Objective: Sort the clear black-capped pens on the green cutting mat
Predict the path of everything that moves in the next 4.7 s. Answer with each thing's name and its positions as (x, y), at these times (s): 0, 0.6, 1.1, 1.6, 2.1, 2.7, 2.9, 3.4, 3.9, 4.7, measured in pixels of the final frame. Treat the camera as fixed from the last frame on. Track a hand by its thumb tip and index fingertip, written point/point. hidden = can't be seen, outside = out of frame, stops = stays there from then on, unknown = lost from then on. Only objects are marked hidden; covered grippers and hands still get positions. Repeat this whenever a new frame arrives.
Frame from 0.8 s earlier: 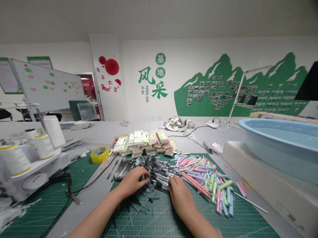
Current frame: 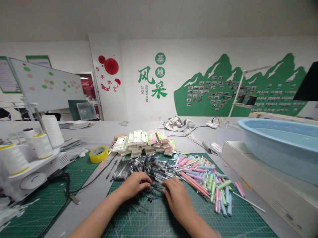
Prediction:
clear pen with black cap: (157, 186) (157, 185) (158, 182) (153, 178) (125, 169) (120, 170) hidden hidden hidden hidden
thin pen refill: hidden hidden hidden hidden hidden hidden hidden (139, 182) (144, 166) (148, 171)
left hand: (150, 185)/(152, 185) (149, 181)/(152, 179) (150, 178)/(152, 177) (151, 170)/(153, 170) (128, 163)/(129, 162) (123, 166)/(123, 165) (131, 172)/(133, 170) (134, 190)/(139, 191) (142, 166)/(142, 164) (145, 171)/(148, 169)
right hand: (167, 190)/(163, 190) (165, 191)/(161, 189) (165, 186)/(162, 189) (161, 192)/(159, 194) (169, 188)/(165, 188) (170, 186)/(167, 186) (170, 186)/(169, 186) (171, 187)/(167, 186) (169, 184)/(166, 184) (170, 186)/(165, 184)

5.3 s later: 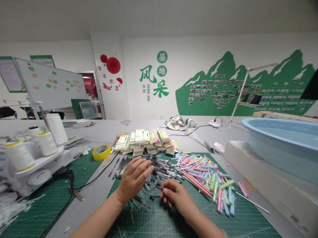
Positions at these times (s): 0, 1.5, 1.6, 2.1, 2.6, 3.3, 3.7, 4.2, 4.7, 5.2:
left hand: (145, 173)/(153, 167) (141, 182)/(143, 183) (141, 182)/(143, 183) (148, 171)/(148, 170) (151, 173)/(151, 171) (154, 177)/(154, 175) stops
right hand: (163, 190)/(162, 189) (164, 186)/(165, 187) (164, 186)/(165, 187) (164, 187)/(164, 187) (164, 190)/(163, 190) (163, 186)/(166, 189) (163, 186)/(165, 190) (165, 184)/(164, 193) stops

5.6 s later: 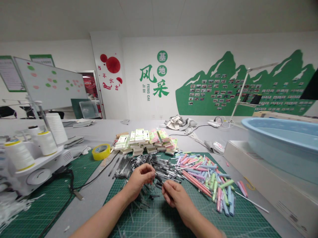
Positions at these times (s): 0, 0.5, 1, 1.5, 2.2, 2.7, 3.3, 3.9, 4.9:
clear pen with black cap: (161, 182) (161, 182) (161, 178) (123, 163) (122, 165) hidden hidden hidden hidden
left hand: (155, 174)/(155, 172) (155, 173)/(155, 173) (160, 181)/(161, 176) (128, 154)/(128, 155) (122, 163)/(122, 160) (138, 167)/(141, 166) (148, 189)/(153, 186) (148, 179)/(152, 177) (131, 176)/(134, 177)
right hand: (165, 181)/(163, 193) (165, 181)/(163, 193) (165, 180)/(163, 192) (162, 183)/(163, 188) (164, 188)/(162, 188) (174, 183)/(167, 178) (172, 180)/(170, 180) (172, 180)/(172, 182) (172, 181)/(172, 183)

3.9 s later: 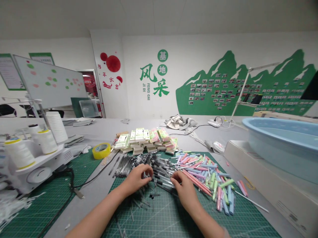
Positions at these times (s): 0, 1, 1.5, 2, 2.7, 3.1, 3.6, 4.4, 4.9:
clear pen with black cap: (166, 179) (166, 180) (166, 179) (166, 181) (165, 182) (165, 182) (163, 182) (161, 187) (161, 186)
thin pen refill: hidden hidden (143, 175) (140, 159) (140, 159) (141, 160) (151, 169) hidden hidden
left hand: (149, 178)/(152, 176) (131, 175)/(134, 176) (136, 180)/(141, 182) (138, 158)/(138, 155) (134, 156)/(134, 152) (134, 156)/(134, 153) (145, 163)/(147, 158) (134, 172)/(136, 172) (128, 180)/(131, 181)
right hand: (173, 179)/(173, 181) (172, 180)/(172, 182) (172, 180)/(172, 183) (171, 182)/(171, 183) (170, 184)/(169, 185) (169, 184)/(169, 186) (166, 185)/(166, 188) (161, 189)/(160, 187) (162, 189)/(160, 188)

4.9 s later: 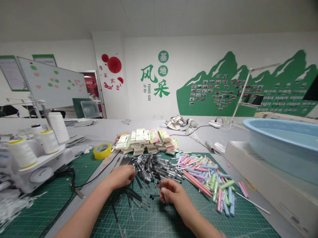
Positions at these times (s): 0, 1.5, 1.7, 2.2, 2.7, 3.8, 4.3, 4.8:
clear pen with black cap: (161, 187) (159, 182) (160, 182) (160, 184) (161, 185) (160, 183) (158, 175) (123, 164)
left hand: (128, 180)/(132, 181) (155, 173)/(155, 167) (156, 173)/(155, 167) (156, 174)/(155, 168) (156, 172)/(157, 170) (158, 176)/(160, 175) (159, 176)/(162, 172) (124, 160)/(124, 158)

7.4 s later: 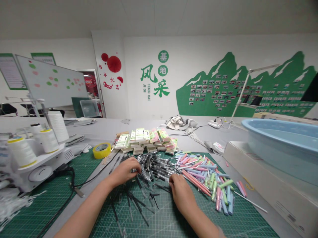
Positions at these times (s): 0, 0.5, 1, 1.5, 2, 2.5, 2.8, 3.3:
left hand: (137, 172)/(140, 174) (137, 166)/(139, 166) (137, 165)/(139, 166) (140, 167)/(142, 167) (136, 179)/(138, 177) (142, 171)/(143, 171) (151, 169)/(152, 169) (154, 172)/(154, 171)
right hand: (174, 184)/(171, 185) (174, 184)/(171, 185) (174, 185)/(170, 186) (172, 186)/(168, 185) (169, 187)/(163, 184) (169, 188)/(164, 185) stops

